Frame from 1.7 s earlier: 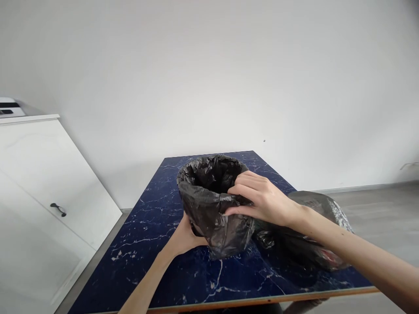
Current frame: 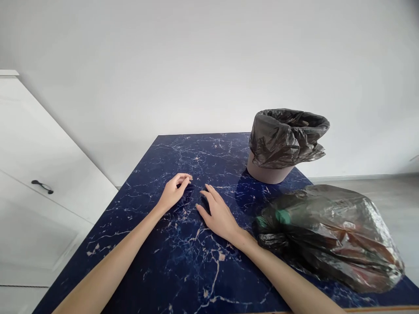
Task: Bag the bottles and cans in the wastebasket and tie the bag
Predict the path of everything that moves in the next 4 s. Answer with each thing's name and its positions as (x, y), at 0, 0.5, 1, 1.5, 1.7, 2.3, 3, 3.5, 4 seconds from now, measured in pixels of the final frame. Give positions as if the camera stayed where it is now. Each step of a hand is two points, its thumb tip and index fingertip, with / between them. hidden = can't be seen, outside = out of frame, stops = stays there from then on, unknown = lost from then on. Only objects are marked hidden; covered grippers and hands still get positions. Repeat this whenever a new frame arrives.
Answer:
left hand: (190, 178)/(191, 178) (189, 186)/(190, 192) (195, 195)/(196, 201) (195, 195)/(195, 201) (195, 195)/(196, 201) (193, 197)/(194, 203) (194, 198)/(195, 204) (193, 198)/(192, 207) (192, 199)/(190, 209)

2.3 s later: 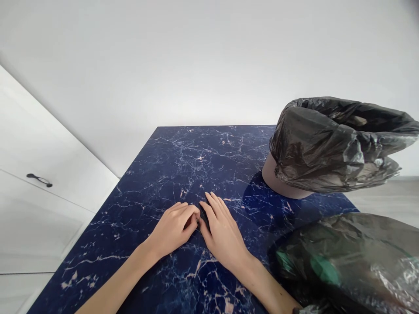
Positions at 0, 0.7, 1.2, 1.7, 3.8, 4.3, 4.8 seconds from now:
left hand: (195, 214)/(196, 221) (195, 216)/(197, 224) (194, 217)/(193, 228) (193, 218)/(191, 231) (183, 227)/(190, 240) stops

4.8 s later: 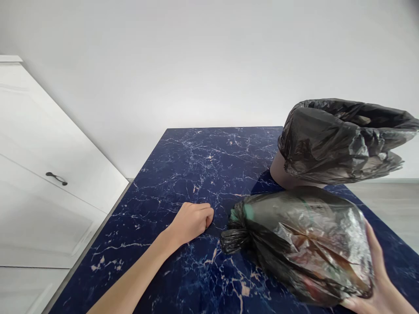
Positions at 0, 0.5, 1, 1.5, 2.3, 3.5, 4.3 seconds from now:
black plastic trash bag: hidden (243, 205) (232, 182) stops
left hand: (200, 216)/(205, 227) (192, 186)/(196, 186) (202, 191)/(197, 183) (217, 211)/(213, 203) (200, 192)/(198, 195) (195, 192)/(199, 197) (201, 192)/(200, 196)

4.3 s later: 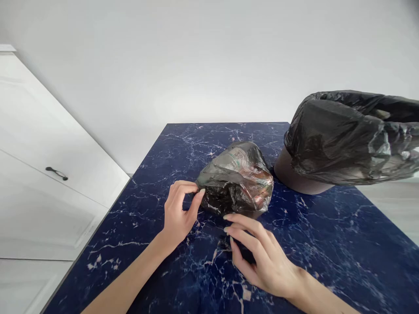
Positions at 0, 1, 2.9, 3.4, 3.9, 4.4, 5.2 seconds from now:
black plastic trash bag: (236, 181) (231, 188) (218, 211) (217, 201) (217, 205) (219, 210) (222, 210)
orange soda can: hidden hidden hidden (117, 209) (97, 207) (119, 191) (120, 192)
left hand: (200, 191)/(199, 195) (189, 184)/(192, 185) (209, 239)/(204, 213) (92, 228)/(121, 207) (130, 209)/(119, 198) (141, 196)/(108, 189) unknown
right hand: (238, 239)/(225, 228) (230, 230)/(239, 240) (270, 183)/(268, 187) (282, 180)/(278, 184) (280, 181)/(277, 185) stops

